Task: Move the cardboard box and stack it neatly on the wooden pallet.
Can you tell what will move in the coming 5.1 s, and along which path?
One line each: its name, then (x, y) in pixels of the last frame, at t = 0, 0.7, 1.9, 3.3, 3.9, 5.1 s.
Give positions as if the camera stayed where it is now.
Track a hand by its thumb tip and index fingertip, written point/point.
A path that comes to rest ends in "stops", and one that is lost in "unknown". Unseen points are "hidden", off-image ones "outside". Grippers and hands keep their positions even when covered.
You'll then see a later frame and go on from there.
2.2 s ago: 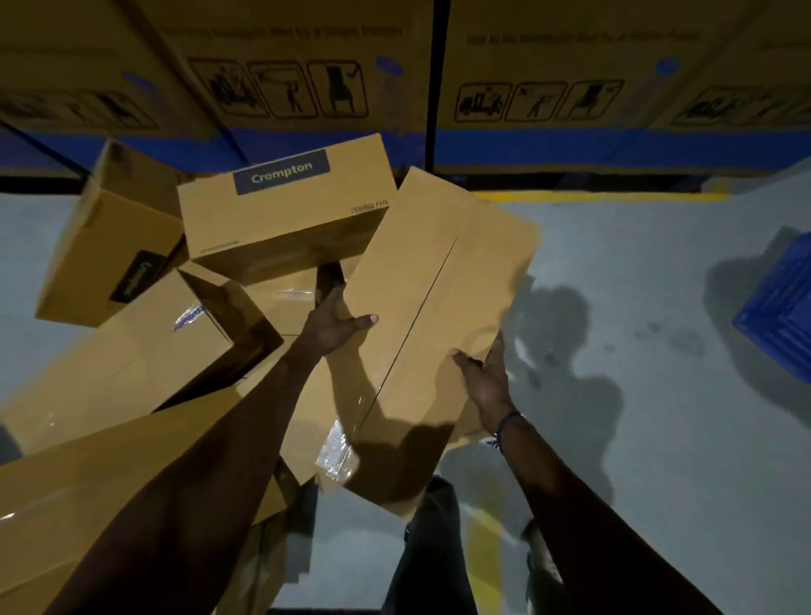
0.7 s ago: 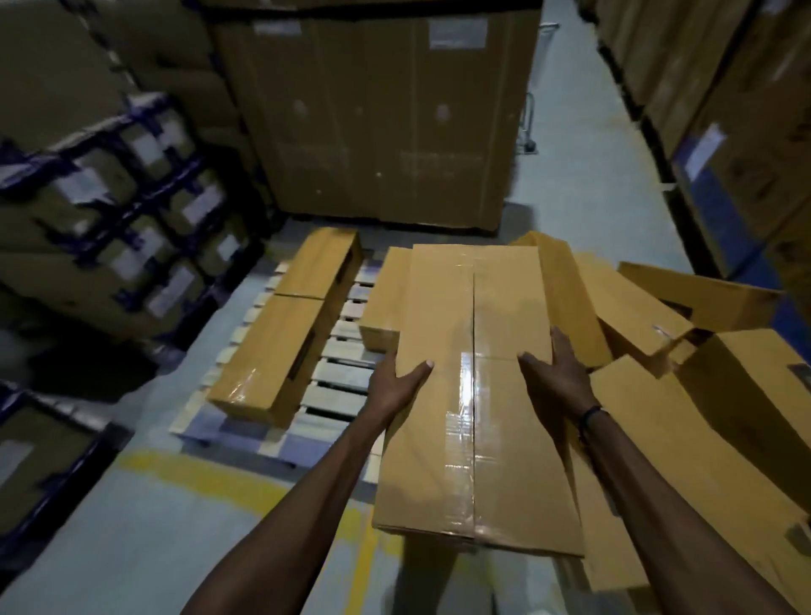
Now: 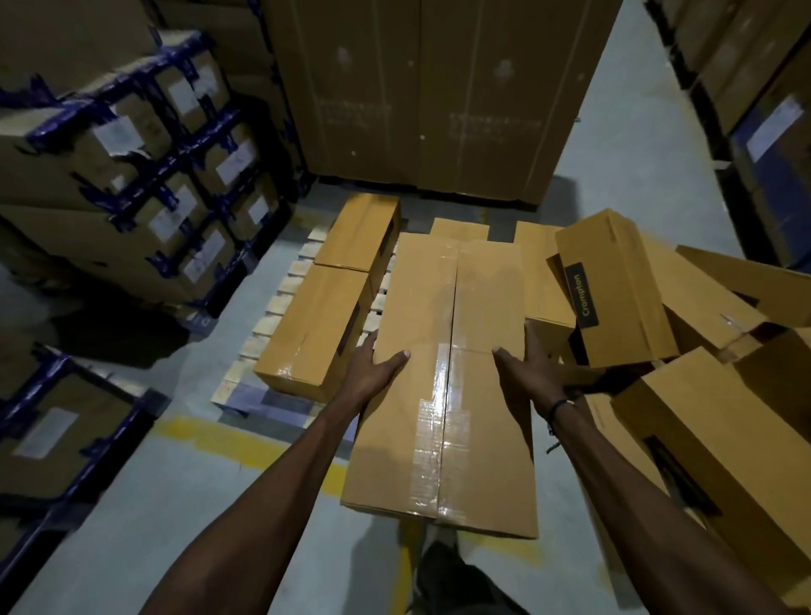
taped brown cardboard box: (446, 374) (420, 347) (418, 374) (424, 375) stops
left hand: (410, 352)/(390, 333) (395, 337)/(378, 327) (396, 373)/(382, 362) (390, 404)/(381, 392) (393, 405)/(381, 391) (400, 347)/(395, 346)
right hand: (495, 348)/(525, 321) (452, 337)/(473, 324) (440, 381)/(454, 370) (447, 411)/(455, 394) (449, 414)/(459, 397) (454, 363)/(465, 352)

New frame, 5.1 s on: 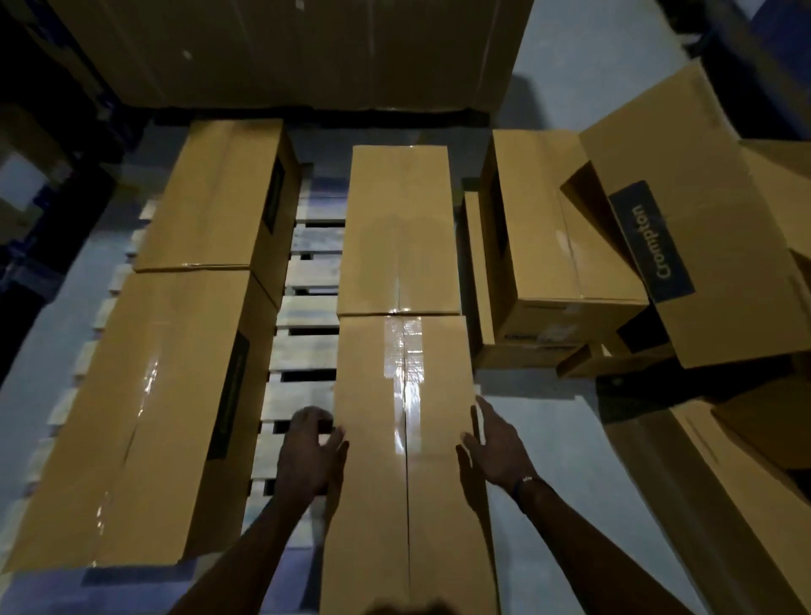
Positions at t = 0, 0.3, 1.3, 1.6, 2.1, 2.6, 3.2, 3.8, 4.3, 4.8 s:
taped brown cardboard box: (405, 457) (405, 431) (406, 411) (407, 413) (407, 425) (410, 456) stops
taped brown cardboard box: (152, 412) (152, 412) (152, 412) (152, 412) (152, 412) (152, 412) (152, 412) (152, 412) (163, 400) (172, 398)
left hand: (343, 428)/(332, 425) (351, 329)/(334, 323) (373, 310)/(356, 283) (374, 309)/(357, 285) (367, 337)/(356, 316) (321, 421)/(319, 394) (224, 466)/(221, 430) (98, 452)/(100, 418) (101, 435)/(90, 400) (119, 447)/(99, 395)
right hand: (464, 434)/(476, 400) (445, 347)/(465, 313) (433, 327)/(453, 285) (435, 328)/(454, 287) (433, 346)/(452, 317) (405, 459)/(426, 419) (328, 507)/(370, 460) (162, 486)/(240, 442) (175, 445)/(221, 406) (184, 457)/(219, 405)

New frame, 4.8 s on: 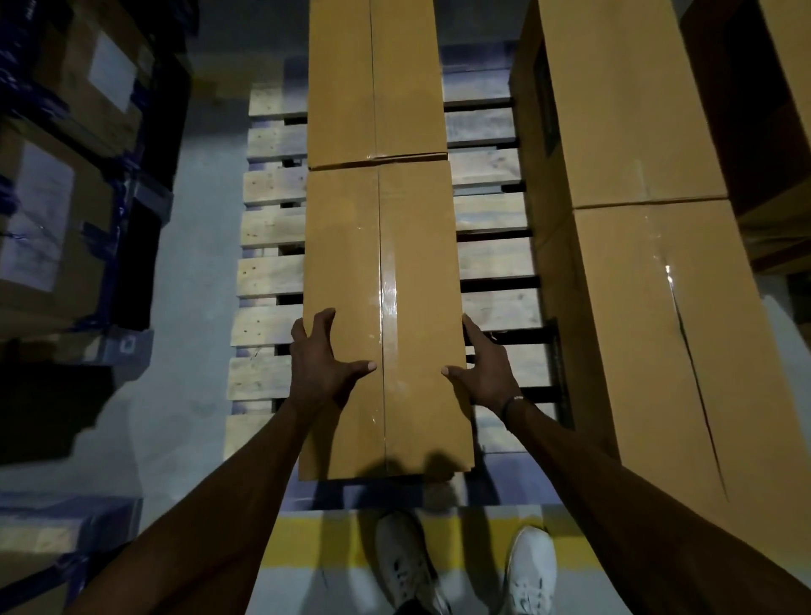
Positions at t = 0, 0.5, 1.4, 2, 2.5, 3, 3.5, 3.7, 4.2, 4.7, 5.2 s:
taped brown cardboard box: (383, 314) (436, 340) (493, 378) (501, 378) (504, 380) (512, 377) (519, 389) (515, 386) (507, 388) (508, 373) (507, 369)
left hand: (380, 365)/(333, 312) (436, 390)/(386, 330) (510, 445)/(453, 383) (519, 512)/(462, 436) (522, 551)/(457, 475) (536, 554)/(470, 479) (551, 542)/(474, 466) (538, 485)/(472, 423) (504, 339)/(449, 293) (487, 288)/(427, 215) (476, 288)/(441, 226)
right hand: (443, 373)/(461, 319) (504, 400)/(523, 337) (577, 453)/(586, 392) (612, 521)/(617, 502) (630, 569)/(617, 570) (647, 542)/(625, 536) (661, 524)/(645, 553) (629, 481)/(633, 456) (586, 360)/(606, 297) (563, 366)/(583, 292) (565, 361)/(587, 287)

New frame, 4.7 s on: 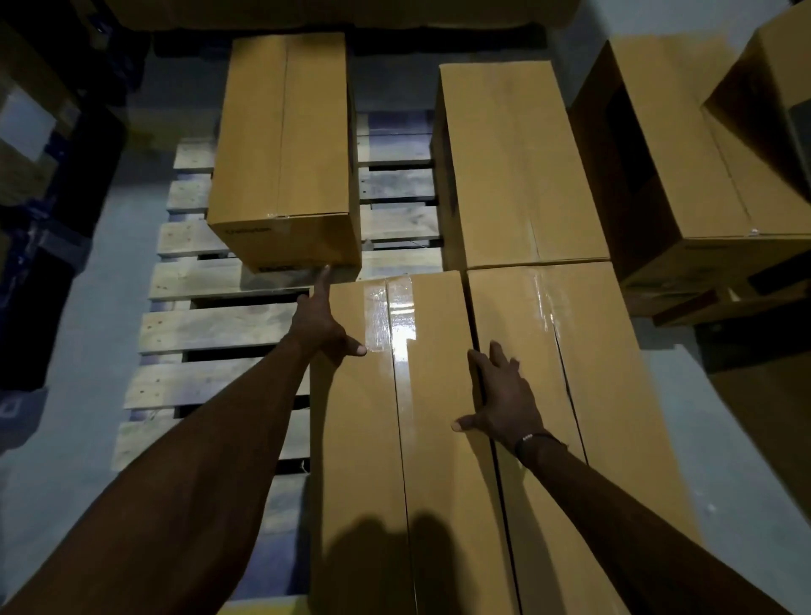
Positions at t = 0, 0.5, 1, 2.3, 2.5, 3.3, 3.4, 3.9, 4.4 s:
taped brown cardboard box: (405, 437) (404, 432) (405, 432) (401, 356) stops
taped brown cardboard box: (285, 137) (285, 137) (285, 137) (309, 171) (319, 181) (349, 194) (360, 193) (384, 213) (383, 215)
left hand: (375, 350)/(323, 273) (367, 349)/(337, 284) (372, 348)/(344, 282) (279, 165)/(234, 165) (264, 149)/(214, 144) (284, 143)/(247, 148) (298, 144)/(260, 151) (343, 178)/(302, 179) (350, 190)/(306, 184)
right hand: (453, 431)/(474, 352) (455, 426)/(478, 347) (457, 425)/(479, 346) (338, 166)/(382, 146) (322, 153)/(364, 137) (340, 160)/(369, 139) (355, 160)/(385, 138) (394, 187)/(430, 168) (397, 212)/(428, 176)

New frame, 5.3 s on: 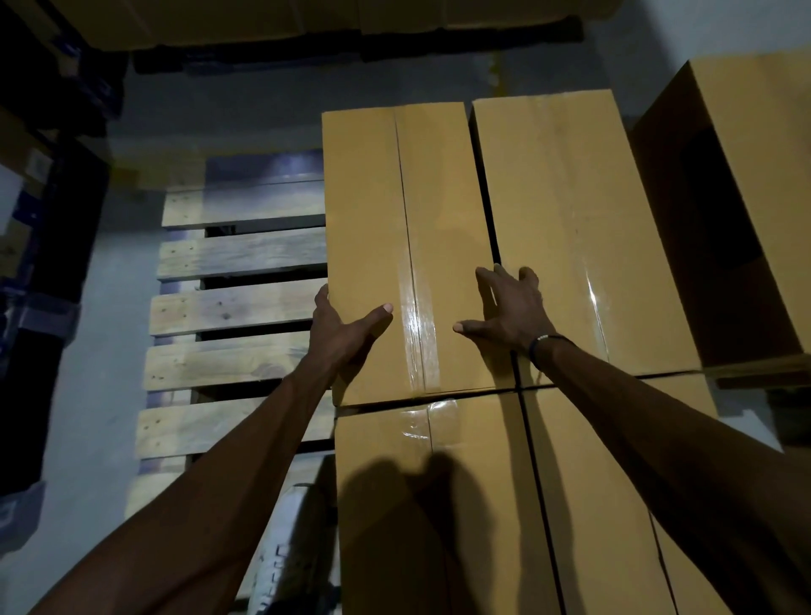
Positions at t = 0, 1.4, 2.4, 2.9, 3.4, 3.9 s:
left hand: (388, 306)/(330, 286) (391, 327)/(333, 286) (401, 378)/(349, 317) (399, 478)/(367, 356) stops
right hand: (455, 326)/(482, 273) (468, 337)/(485, 282) (464, 386)/(478, 309) (489, 459)/(495, 338) stops

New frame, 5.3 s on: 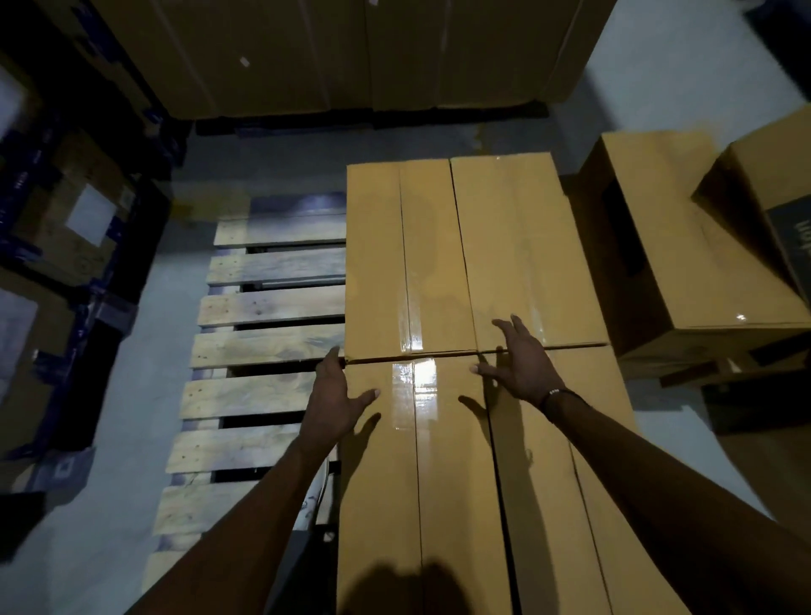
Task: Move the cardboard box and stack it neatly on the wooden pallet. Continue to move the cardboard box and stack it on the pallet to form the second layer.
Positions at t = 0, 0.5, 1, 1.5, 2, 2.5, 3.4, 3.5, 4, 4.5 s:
left hand: (379, 394)/(342, 352) outside/(256, 565) unknown
right hand: (471, 368)/(493, 320) outside unknown

